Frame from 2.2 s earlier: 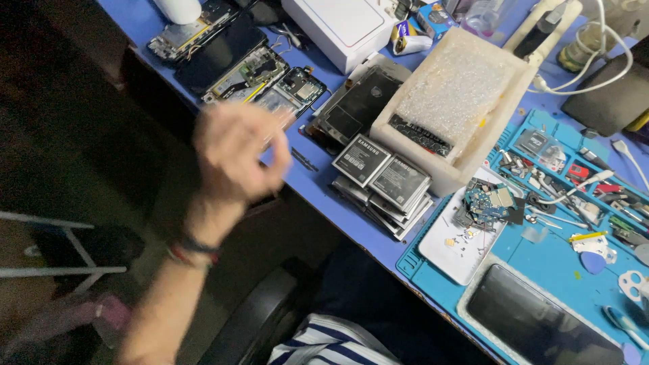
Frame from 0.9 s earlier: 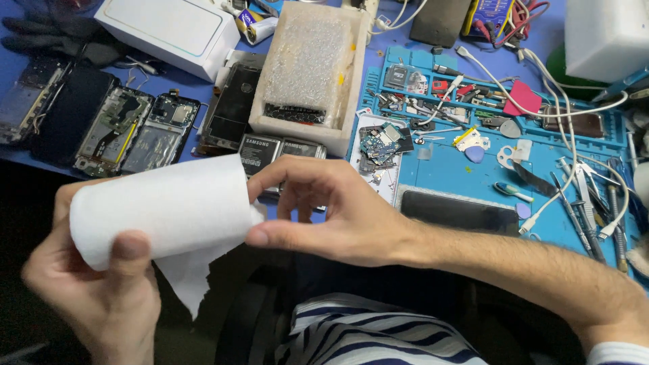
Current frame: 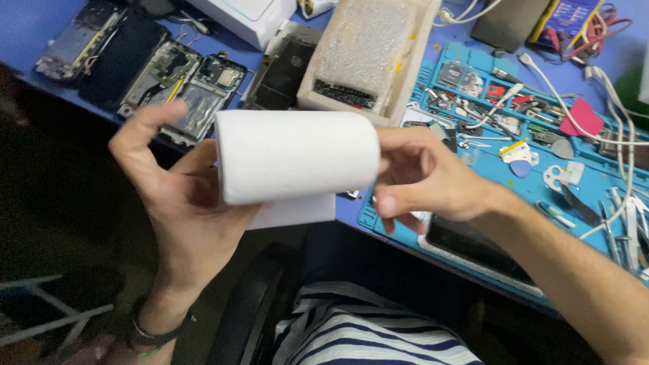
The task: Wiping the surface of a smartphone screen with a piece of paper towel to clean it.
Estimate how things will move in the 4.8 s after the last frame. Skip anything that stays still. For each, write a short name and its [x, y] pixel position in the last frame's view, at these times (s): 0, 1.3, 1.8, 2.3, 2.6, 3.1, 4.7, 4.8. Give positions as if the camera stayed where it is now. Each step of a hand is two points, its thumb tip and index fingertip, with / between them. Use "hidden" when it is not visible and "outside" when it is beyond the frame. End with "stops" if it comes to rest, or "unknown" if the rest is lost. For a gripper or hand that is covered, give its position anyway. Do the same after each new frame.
white paper towel roll: [297, 155] hidden [77, 8] [102, 29] stops
piece of white paper towel: hidden [143, 194] [211, 219] [349, 236] [480, 303] [465, 272] [228, 181] [216, 195]
clear plastic spray bottle: outside outside outside outside outside outside [418, 40] [380, 180]
left hand: [273, 179]/[182, 121] [121, 211]/[130, 185] [189, 232]/[194, 219] unknown

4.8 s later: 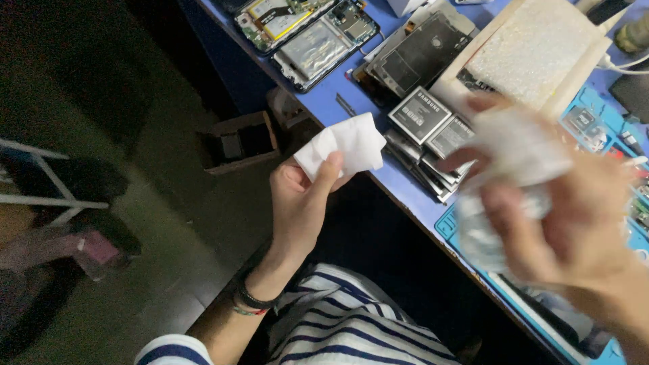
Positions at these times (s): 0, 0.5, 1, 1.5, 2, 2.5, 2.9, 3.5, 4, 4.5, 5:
piece of white paper towel: [343, 147] [308, 161] [317, 165] [354, 181] [546, 305] outside outside [617, 307] [585, 320] [568, 289] [572, 268]
clear plastic spray bottle: [502, 198] [424, 199] [503, 147] [600, 83] outside hidden hidden hidden hidden hidden hidden
left hand: [339, 159]/[346, 150] [306, 173]/[305, 152] [314, 169]/[310, 155] [358, 186]/[347, 167] [562, 329]/[585, 289] outside [582, 352]/[581, 342] [550, 311]/[588, 248] [554, 310]/[587, 253] [550, 320]/[592, 250] [559, 304]/[569, 212]
right hand: [504, 174]/[487, 111] [430, 161]/[406, 142] unknown

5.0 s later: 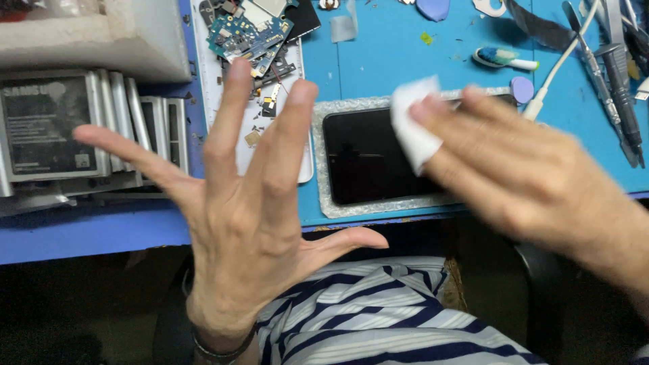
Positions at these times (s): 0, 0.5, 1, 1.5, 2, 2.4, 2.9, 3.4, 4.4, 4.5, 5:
piece of white paper towel: [415, 122] [401, 98] [371, 124] [354, 149] [351, 174] [340, 163] [389, 148] [430, 173] [487, 127] [490, 176] [493, 170]
left hand: [404, 243]/[301, 88] [400, 226]/[311, 97] [396, 253]/[312, 99] [405, 250]/[302, 96] [401, 254]/[301, 98] [404, 253]/[299, 100] [416, 244]/[310, 92] [396, 196]/[287, 91] [394, 196]/[292, 84] stops
right hand: [446, 181]/[439, 157] [432, 186]/[412, 153] [387, 271]/[382, 163] [367, 280]/[360, 178] [370, 284]/[375, 191] [372, 268]/[371, 175] [416, 259]/[417, 163] [469, 259]/[449, 161] [477, 236]/[490, 154] [492, 261]/[503, 191] [490, 253]/[499, 183]

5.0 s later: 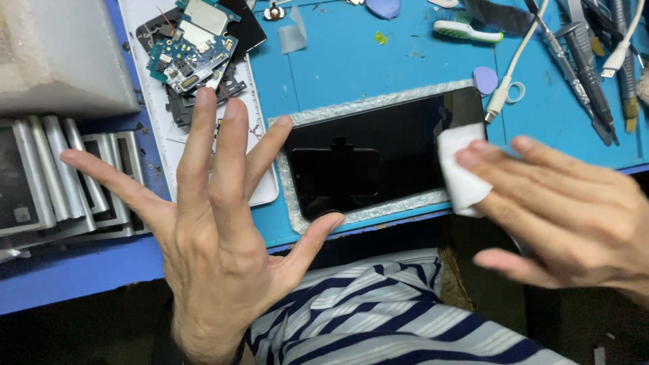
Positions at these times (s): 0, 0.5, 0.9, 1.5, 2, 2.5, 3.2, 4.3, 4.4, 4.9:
piece of white paper towel: [462, 167] [459, 197] [472, 144] [477, 154] [443, 164] [493, 156] [471, 94] [464, 98] [382, 142] [458, 87]
left hand: [358, 208]/[233, 107] [356, 208]/[240, 107] [357, 210]/[241, 111] [358, 207]/[249, 111] [356, 206]/[245, 109] [355, 208]/[268, 112] [357, 210]/[275, 115] [359, 214]/[264, 117] [358, 214]/[256, 116] [360, 212]/[258, 117]
right hand: [466, 253]/[470, 179] [465, 273]/[466, 208] [474, 195]/[484, 167] [465, 195]/[475, 179] [447, 217]/[457, 194] [505, 191]/[507, 175] [498, 163]/[463, 144] [414, 234]/[434, 146] [381, 261]/[392, 161] [406, 224]/[428, 126]

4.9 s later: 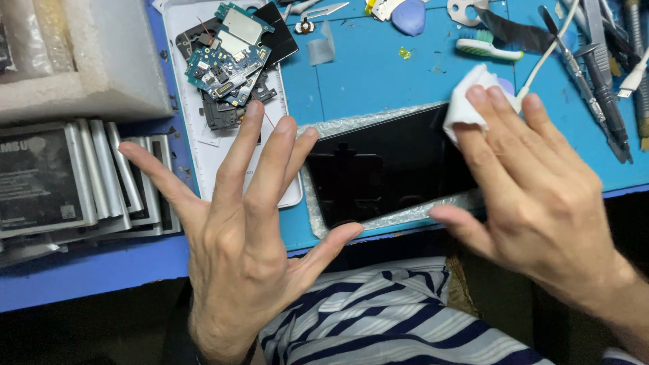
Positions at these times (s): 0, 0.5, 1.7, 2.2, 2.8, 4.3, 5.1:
piece of white paper towel: [472, 101] [487, 153] [417, 125] [326, 154] [355, 120] [323, 208] [345, 128]
black smartphone: [404, 164] [413, 162] [402, 169] [395, 163] [377, 171] [399, 162] [400, 161]
left hand: [374, 218]/[283, 125] [376, 219]/[284, 123] [376, 223]/[271, 125] [369, 217]/[281, 135] [382, 222]/[280, 131] [378, 249]/[290, 137] [366, 265]/[278, 137]
right hand: [417, 231]/[440, 137] [448, 255]/[474, 167] [380, 256]/[397, 155] [345, 282]/[341, 167] [352, 249]/[349, 146] [321, 325]/[323, 216] [348, 239]/[357, 151]

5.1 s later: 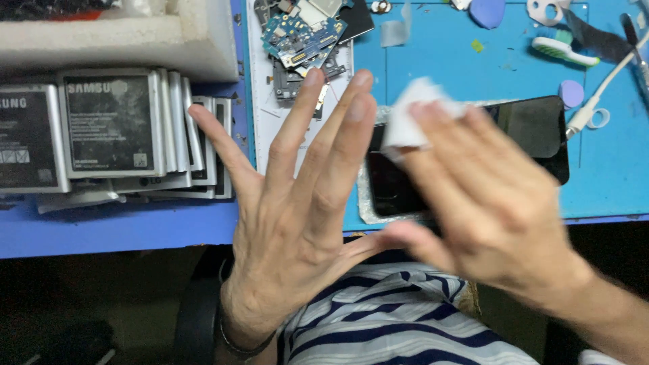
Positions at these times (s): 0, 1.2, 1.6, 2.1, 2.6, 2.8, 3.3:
piece of white paper towel: [414, 117] [551, 163] [530, 178] [480, 187] [556, 181] [497, 130] [489, 117]
left hand: [411, 258]/[365, 113] [427, 238]/[357, 118] [438, 246]/[359, 115] [438, 248]/[358, 111] [432, 218]/[360, 102] [435, 217]/[359, 99] [443, 251]/[360, 103]
right hand: [403, 228]/[419, 142] [509, 246]/[525, 176] [495, 261]/[509, 200] [460, 278]/[472, 213] [523, 252]/[538, 187] [466, 248]/[493, 158] [467, 250]/[476, 154]

